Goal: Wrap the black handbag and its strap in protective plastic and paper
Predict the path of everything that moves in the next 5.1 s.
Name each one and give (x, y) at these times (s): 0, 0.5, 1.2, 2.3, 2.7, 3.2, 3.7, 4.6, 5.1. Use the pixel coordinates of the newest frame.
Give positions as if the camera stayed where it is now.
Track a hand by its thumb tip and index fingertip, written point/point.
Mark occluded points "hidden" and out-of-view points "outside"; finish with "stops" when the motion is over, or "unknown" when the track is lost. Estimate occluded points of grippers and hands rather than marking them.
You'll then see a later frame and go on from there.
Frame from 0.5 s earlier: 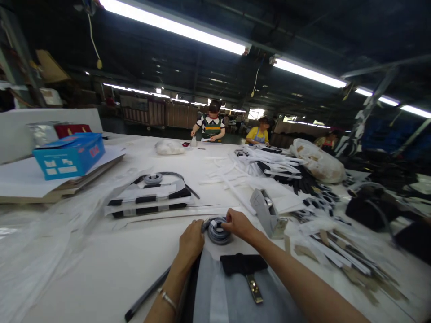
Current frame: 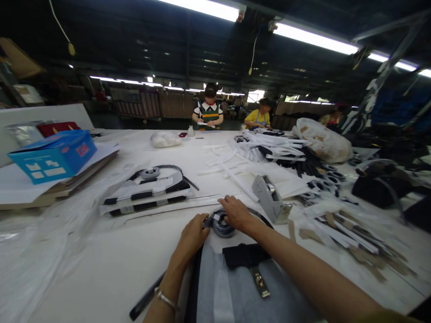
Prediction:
coiled plastic-wrapped strap: (223, 223) (224, 224) (224, 224) (221, 229) (220, 231) (219, 228) (221, 231) stops
right hand: (227, 217)/(219, 204) (225, 219)/(224, 214) (265, 197)/(260, 195) unknown

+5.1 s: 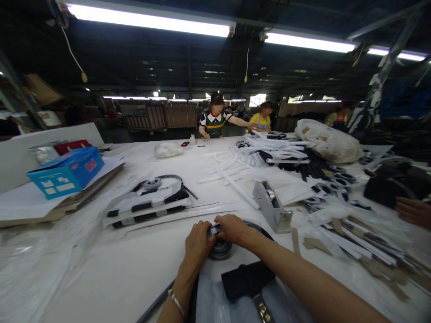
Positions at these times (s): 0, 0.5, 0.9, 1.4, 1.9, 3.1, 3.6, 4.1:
right hand: (219, 236)/(217, 221) (217, 233)/(218, 228) (230, 228)/(228, 219) (352, 243)/(348, 242) (330, 234)/(334, 230) (367, 239)/(370, 235) (366, 246)/(373, 244) (372, 248)/(381, 250)

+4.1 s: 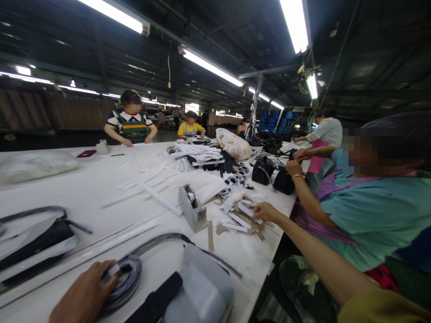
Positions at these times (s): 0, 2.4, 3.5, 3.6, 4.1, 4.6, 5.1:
small white paper strip: (245, 212) (239, 212) (236, 244) (235, 245) (235, 241) (226, 227) (132, 275)
right hand: (252, 217)/(255, 216) (249, 209)/(251, 212) (236, 249)/(239, 248) (236, 248)/(240, 247) (231, 240)/(235, 242) (233, 233)/(233, 232) (119, 296)/(128, 287)

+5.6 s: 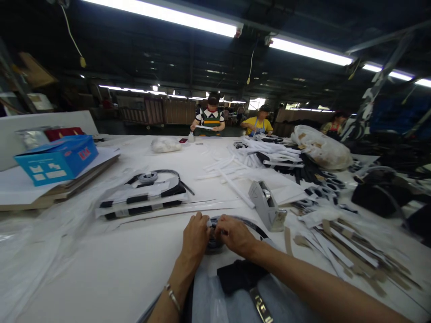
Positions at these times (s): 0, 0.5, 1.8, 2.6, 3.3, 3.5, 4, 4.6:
small white paper strip: (213, 227) (208, 226) (207, 219) (203, 223) (207, 227) (208, 228) (209, 223) (209, 232)
left hand: (204, 228)/(209, 222) (204, 227)/(207, 224) (203, 231)/(207, 220) (204, 228)/(202, 218) (204, 232)/(204, 230) (204, 233)/(204, 230) (205, 230)/(209, 221) (218, 238)/(213, 229)
right hand: (220, 235)/(216, 237) (218, 232)/(212, 233) (203, 217)/(203, 216) (207, 230)/(200, 228) (210, 224)/(208, 227) (210, 227)/(208, 224) (212, 225)/(210, 221) (219, 237)/(220, 235)

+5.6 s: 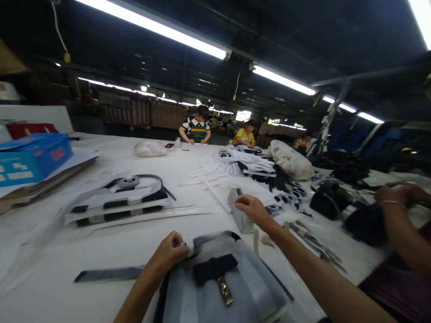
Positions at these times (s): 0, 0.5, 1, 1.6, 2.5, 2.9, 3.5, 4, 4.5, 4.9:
black handbag in protective wrap: (222, 284) (221, 281) (225, 288) (222, 294) (223, 284) (220, 284) (218, 279) (223, 283) (224, 289) (226, 289)
small white paper strip: (188, 245) (189, 241) (186, 241) (187, 237) (188, 236) (185, 234) (183, 232) (184, 238) (184, 241) (188, 243)
left hand: (188, 247)/(183, 245) (188, 240)/(180, 242) (186, 241)/(180, 239) (188, 241)/(179, 238) (186, 241)/(179, 237) (184, 238)/(177, 236) (183, 236)/(176, 235) (185, 241)/(177, 236) (185, 246)/(179, 240) (188, 250)/(181, 242)
right hand: (237, 207)/(236, 207) (252, 209)/(252, 212) (254, 224)/(256, 231) (189, 241)/(194, 230) (190, 240)/(191, 236) (186, 232)/(183, 220) (187, 230)/(180, 222) (188, 235)/(178, 228) (188, 239)/(185, 241) (194, 232)/(190, 235)

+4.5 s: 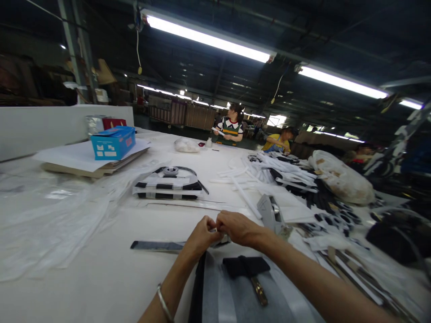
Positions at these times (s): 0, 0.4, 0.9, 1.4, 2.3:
left hand: (220, 235)/(214, 228) (222, 239)/(216, 230) (221, 233)/(214, 228) (221, 239)/(215, 230) (209, 215)/(205, 208)
right hand: (223, 229)/(220, 231) (227, 225)/(223, 227) (224, 237)/(219, 231) (224, 253)/(219, 227) (249, 231)/(246, 221)

